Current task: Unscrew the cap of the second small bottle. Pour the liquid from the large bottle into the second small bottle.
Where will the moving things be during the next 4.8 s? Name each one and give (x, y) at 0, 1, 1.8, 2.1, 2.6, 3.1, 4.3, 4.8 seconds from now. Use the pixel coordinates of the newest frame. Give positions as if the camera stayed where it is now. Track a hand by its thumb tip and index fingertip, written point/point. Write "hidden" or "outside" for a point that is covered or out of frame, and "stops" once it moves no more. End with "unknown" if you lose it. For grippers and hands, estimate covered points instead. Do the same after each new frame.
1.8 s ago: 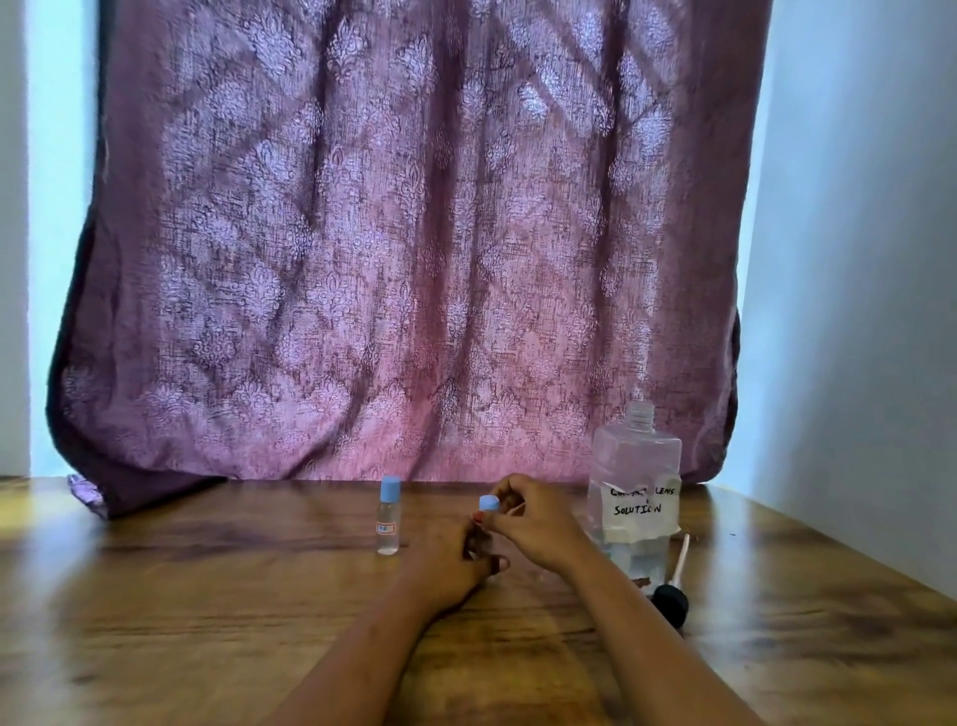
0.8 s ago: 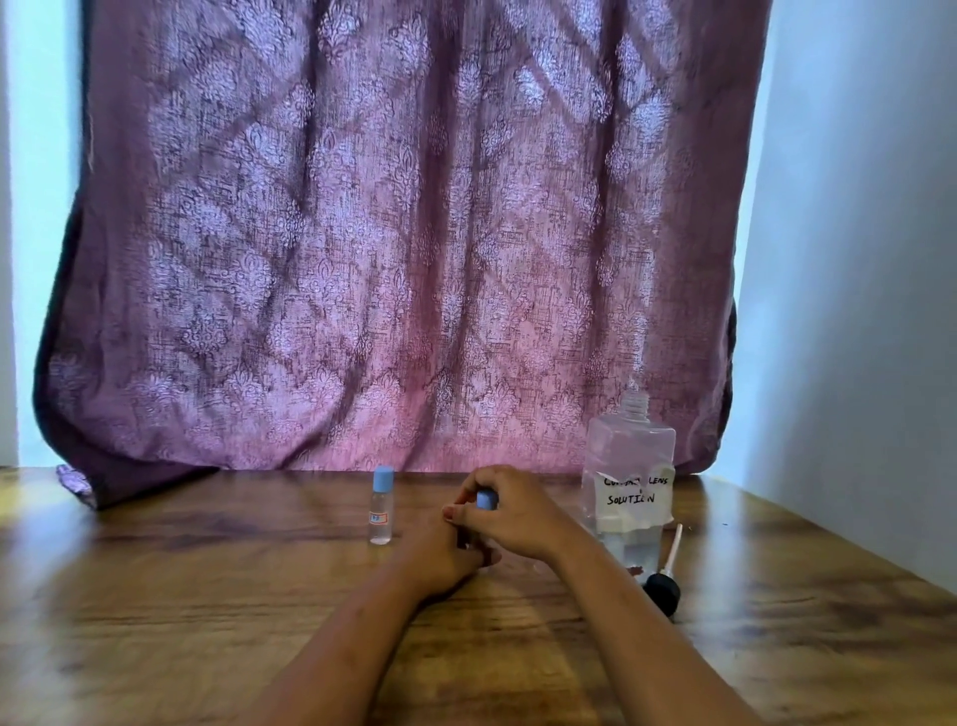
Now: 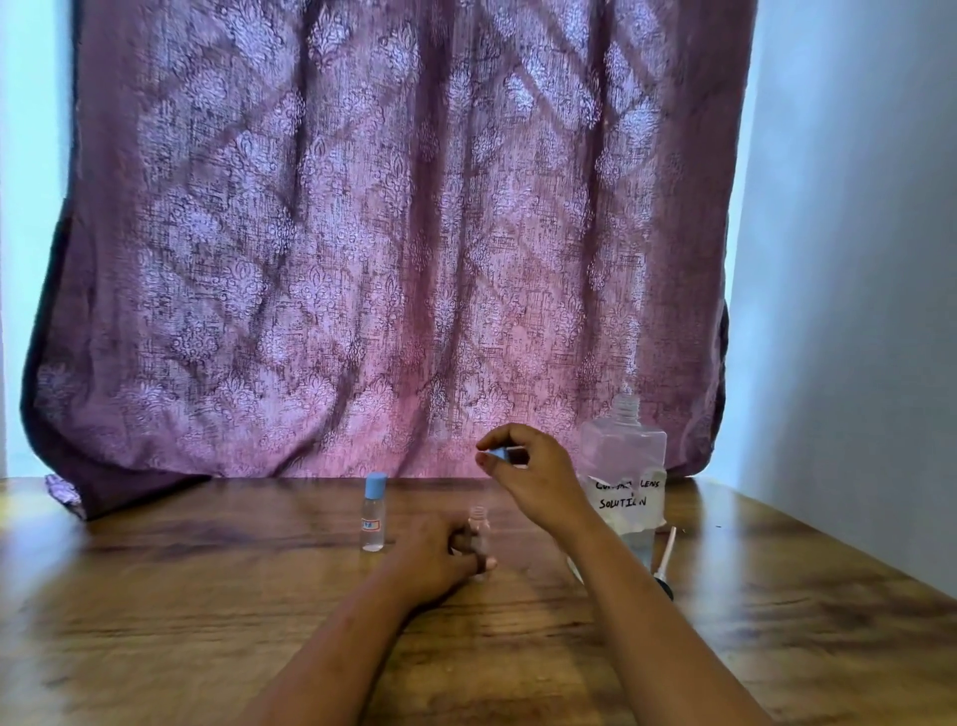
light blue screw cap: (499, 454) (506, 547) (506, 557) stops
large clear bottle labeled contact lens solution: (621, 488) (621, 488) (621, 488) (621, 488) (621, 488) (617, 493) (603, 489) (582, 488)
right hand: (477, 455)/(477, 448) (498, 554)/(495, 530) (541, 435)/(533, 430) (555, 417)/(550, 395) (574, 437)/(616, 384) (577, 433)/(635, 394) (555, 457)/(610, 398) (532, 476)/(540, 395)

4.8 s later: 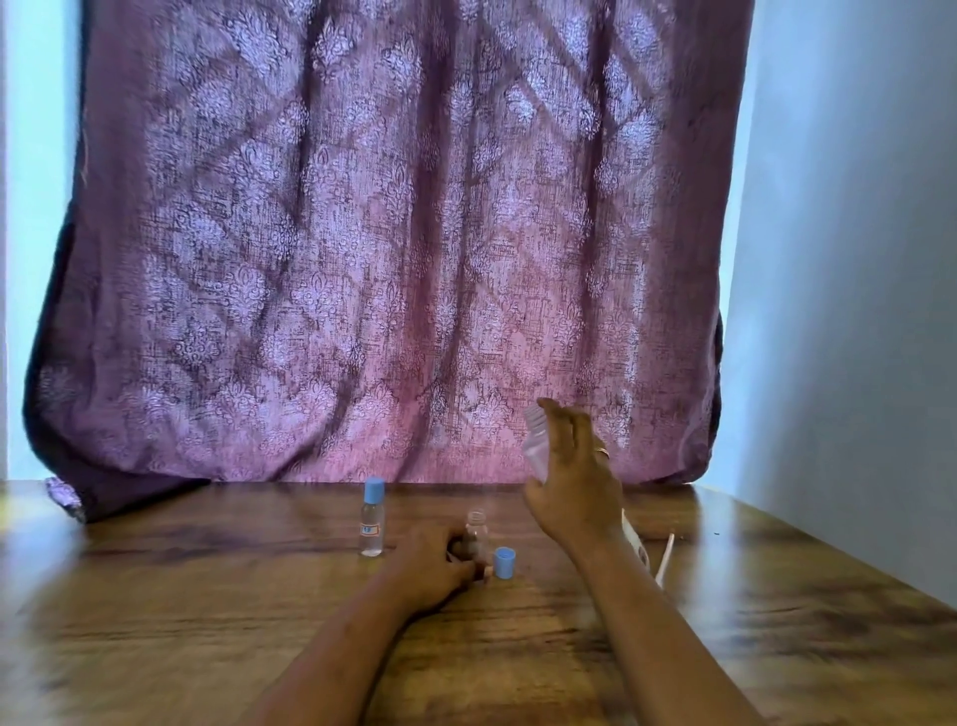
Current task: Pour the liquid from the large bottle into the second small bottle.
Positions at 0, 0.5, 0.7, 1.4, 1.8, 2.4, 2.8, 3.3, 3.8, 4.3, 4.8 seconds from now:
large clear bottle labeled contact lens solution: (580, 494) (586, 512) (578, 517) (567, 522) (564, 518) (563, 511) stops
left hand: (488, 566)/(482, 547) (482, 555)/(470, 512) (480, 556)/(461, 492) (480, 557)/(471, 517) (479, 558)/(471, 518) (480, 555)/(466, 508) stops
right hand: (531, 482)/(538, 401) (537, 495)/(503, 419) (531, 507)/(500, 431) (527, 520)/(479, 463) (526, 524)/(477, 470) (529, 522)/(474, 475) (525, 521)/(472, 474) (527, 516)/(472, 474) (528, 518)/(472, 474) (532, 514)/(476, 474) (525, 520)/(473, 473)

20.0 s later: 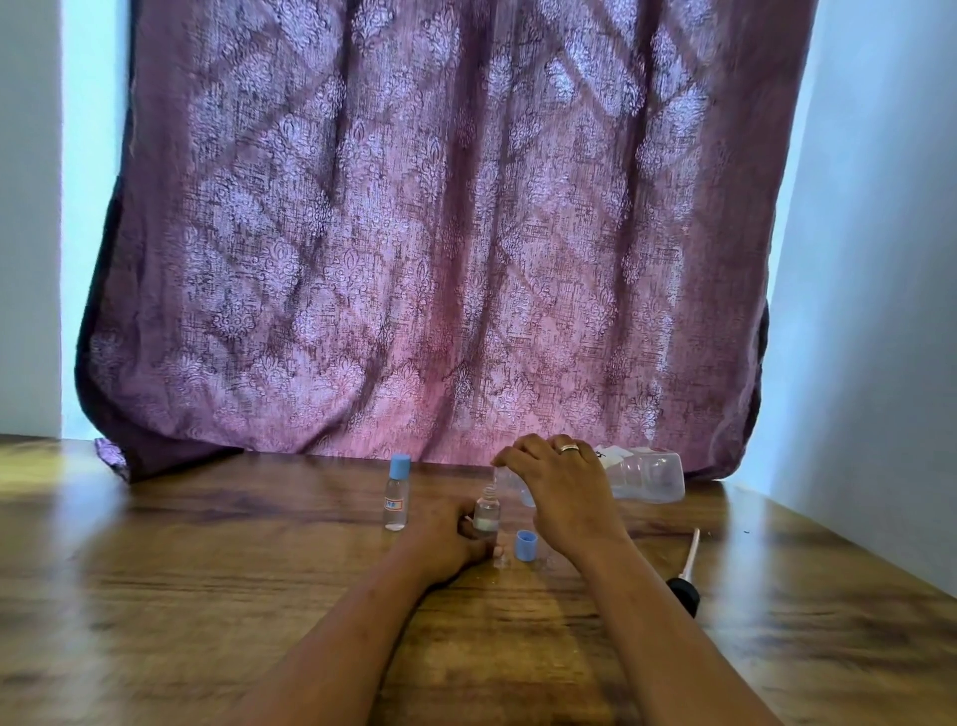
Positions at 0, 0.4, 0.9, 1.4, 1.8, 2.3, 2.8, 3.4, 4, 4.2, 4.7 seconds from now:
left hand: (500, 547)/(494, 526) (502, 547)/(493, 522) (502, 547)/(493, 521) (497, 547)/(490, 522) (496, 547)/(490, 522) (499, 546)/(491, 519) (499, 546)/(491, 519) (497, 546)/(490, 517) (496, 546)/(491, 518) (497, 547)/(489, 520) (504, 519)/(485, 491)
right hand: (547, 494)/(496, 453) (548, 492)/(495, 454) (548, 491)/(495, 454) (549, 492)/(495, 453) (548, 490)/(495, 451) (546, 488)/(495, 450) (547, 491)/(494, 451) (548, 495)/(495, 452) (547, 492)/(494, 450) (553, 486)/(497, 438) (571, 452)/(588, 376)

